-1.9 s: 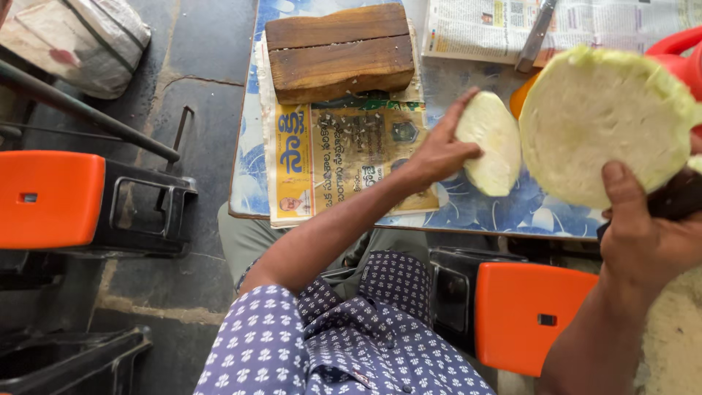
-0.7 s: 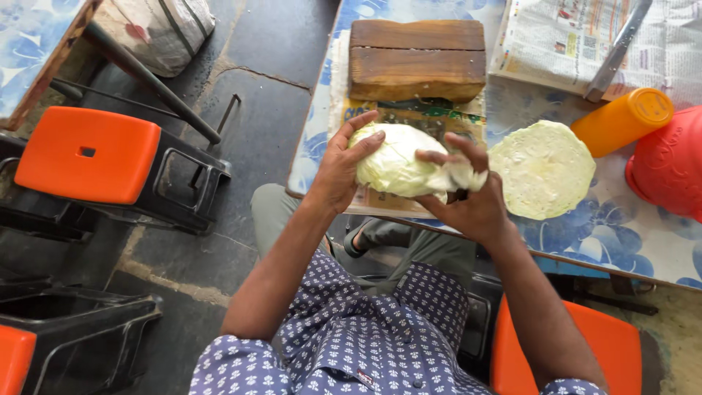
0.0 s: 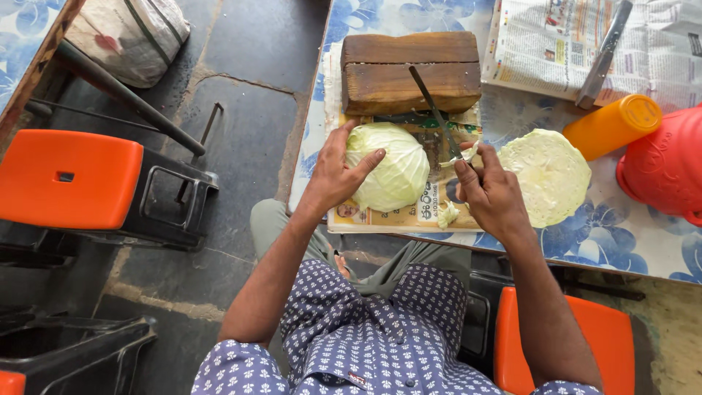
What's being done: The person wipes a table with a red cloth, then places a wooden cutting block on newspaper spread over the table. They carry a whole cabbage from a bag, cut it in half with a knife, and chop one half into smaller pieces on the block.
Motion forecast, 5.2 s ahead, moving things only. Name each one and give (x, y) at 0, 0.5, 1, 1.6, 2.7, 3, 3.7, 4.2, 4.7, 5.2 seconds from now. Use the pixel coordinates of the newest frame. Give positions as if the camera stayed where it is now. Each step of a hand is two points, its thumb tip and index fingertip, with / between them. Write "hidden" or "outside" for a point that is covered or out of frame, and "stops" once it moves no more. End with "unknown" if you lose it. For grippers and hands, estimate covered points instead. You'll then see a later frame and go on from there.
long black knife: (437, 114) (446, 124) (568, 151) (565, 153) (427, 199) (422, 199) (431, 228) (438, 234) (437, 235) (474, 250)
pale green cabbage piece: (386, 166) (387, 166) (380, 165) (380, 165) (387, 180) (389, 184) (390, 181) (388, 180) stops
cabbage leaf scrap: (463, 155) (462, 169) (471, 175) (474, 209) stops
left hand: (380, 152)/(355, 120) (418, 174)/(406, 142) (461, 173)/(455, 163) (399, 120)/(442, 30) (366, 203)/(401, 157) (367, 205)/(406, 155) (359, 208)/(405, 159) (359, 204)/(410, 149) (359, 195)/(400, 138) (362, 197)/(375, 125)
right hand: (458, 162)/(464, 154) (453, 183)/(473, 170) (527, 196)/(550, 191) (523, 212)/(546, 195) (470, 239)/(469, 209) (456, 238)/(456, 218) (455, 252)/(451, 225) (461, 275)/(463, 247) (474, 280)/(479, 262) (527, 313)/(530, 288)

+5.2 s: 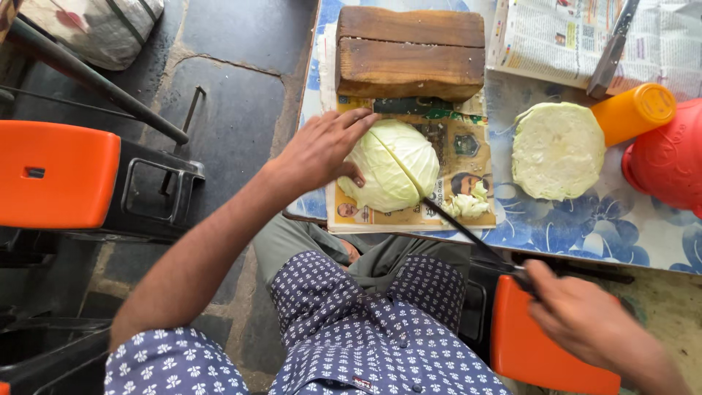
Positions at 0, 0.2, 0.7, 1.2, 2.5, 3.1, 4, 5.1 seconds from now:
long black knife: (474, 239) (537, 176) (400, 108) (411, 92) (503, 148) (477, 135) (619, 235) (661, 263)
pale green cabbage piece: (387, 166) (388, 166) (376, 177) (370, 182) (370, 178) (421, 185) (537, 228) (548, 258)
cabbage quarter: hidden hidden (405, 153) (415, 145) (574, 140) stops
left hand: (361, 188)/(374, 112) (394, 220)/(352, 118) (400, 218)/(349, 132) (402, 224)/(360, 132) (401, 220)/(371, 134) (430, 241)/(415, 134) (424, 178)/(396, 125) (477, 178)/(477, 102)
right hand: (528, 301)/(531, 276) (542, 248)/(546, 231) (407, 178)/(420, 139) (421, 178)/(437, 131) (487, 195)/(511, 182) (441, 198)/(430, 167) (563, 267)/(550, 238) (562, 284)/(557, 244)

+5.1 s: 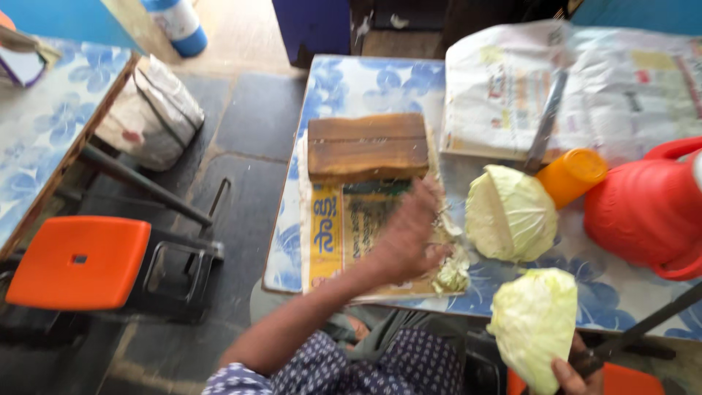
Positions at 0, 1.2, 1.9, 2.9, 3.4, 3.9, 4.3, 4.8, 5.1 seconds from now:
long black knife: (647, 324) (567, 207) (415, 151) (445, 227) (397, 205) (454, 204) (415, 223) (393, 211) (387, 217)
wooden cutting block: (367, 147) (360, 207) stops
pale green cabbage piece: (534, 324) (467, 251) (357, 204) (368, 209) (368, 205) (377, 208) (368, 204) (368, 200) (365, 205)
left hand: (448, 247)/(435, 182) (362, 250)/(365, 149) (375, 254)/(342, 168) (375, 248)/(364, 160) (385, 242)/(340, 171) (379, 246)/(378, 169) (369, 239)/(336, 160) (332, 230)/(377, 171) (329, 234)/(377, 170)
right hand: (553, 351)/(543, 308) (504, 280)/(502, 256) (390, 222)/(399, 200) (448, 285)/(459, 260) (425, 259)/(437, 244) (454, 266)/(457, 250) (434, 287)/(443, 272) (427, 262)/(447, 256) (412, 245)/(427, 246)

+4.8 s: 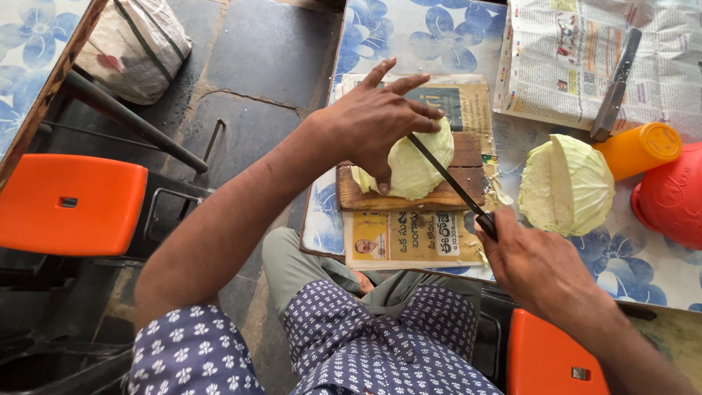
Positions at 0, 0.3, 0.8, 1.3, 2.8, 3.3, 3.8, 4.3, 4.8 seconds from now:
long black knife: (444, 176) (435, 182) (441, 195) (510, 249) (498, 262) (477, 239) (484, 225) (445, 196) (439, 188)
pale green cabbage piece: (408, 160) (403, 165) (401, 164) (390, 169) (358, 163) (379, 162) (396, 161) (403, 164) (408, 170)
small cabbage wedge: hidden hidden (434, 142) (435, 146) (447, 99) (465, 102) stops
left hand: (375, 192)/(430, 130) (371, 196)/(431, 128) (368, 196)/(429, 129) (404, 210)/(434, 123) (462, 99)/(455, 63) (436, 191)/(404, 108) (434, 191)/(408, 122) (415, 182)/(404, 144) (417, 187)/(408, 150)
right hand: (479, 233)/(500, 228) (461, 214)/(477, 215) (470, 239)/(485, 231) (530, 314)/(541, 308) (487, 318)/(487, 311) (477, 297)/(477, 273) (478, 287)/(494, 245) (459, 267)/(468, 222) (459, 266)/(460, 217)

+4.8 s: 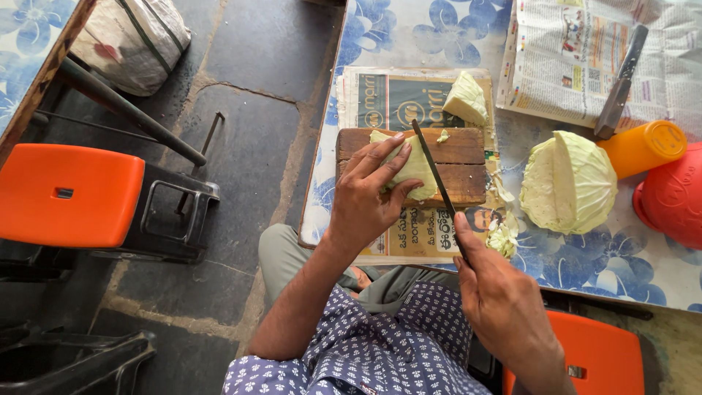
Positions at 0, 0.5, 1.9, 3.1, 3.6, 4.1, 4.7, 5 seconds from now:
long black knife: (439, 184) (435, 183) (440, 177) (422, 175) (430, 175) (429, 193) (431, 177) (427, 178)
right hand: (457, 263)/(460, 214) (458, 260)/(456, 206) (460, 264)/(466, 211) (438, 244)/(438, 191) (447, 257)/(450, 205) (448, 262)/(444, 203) (446, 256)/(453, 201) (443, 258)/(449, 203)

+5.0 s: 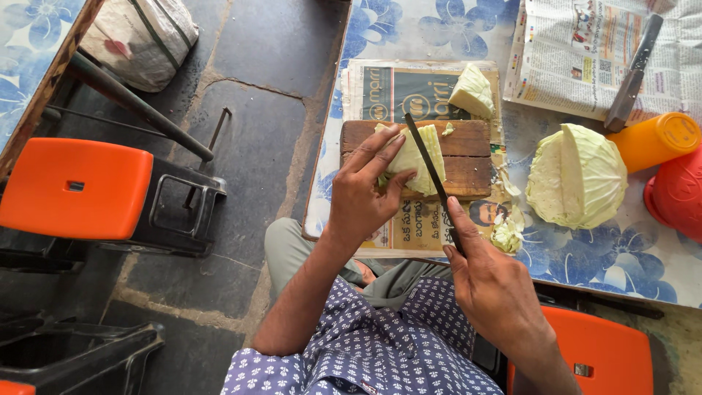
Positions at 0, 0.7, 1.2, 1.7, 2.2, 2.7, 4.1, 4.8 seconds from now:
long black knife: (431, 171) (427, 182) (425, 177) (436, 174) (423, 171) (412, 157) (411, 163) (414, 171)
left hand: (411, 173)/(404, 133) (410, 174)/(404, 138) (413, 170)/(404, 134) (396, 138)/(399, 119) (397, 150)/(395, 139) (398, 150)/(393, 144) stops
right hand: (447, 252)/(454, 196) (445, 251)/(441, 193) (444, 246)/(446, 190) (449, 252)/(460, 195) (441, 254)/(446, 199) (435, 231)/(433, 175) (434, 237)/(432, 183) (439, 239)/(435, 186)

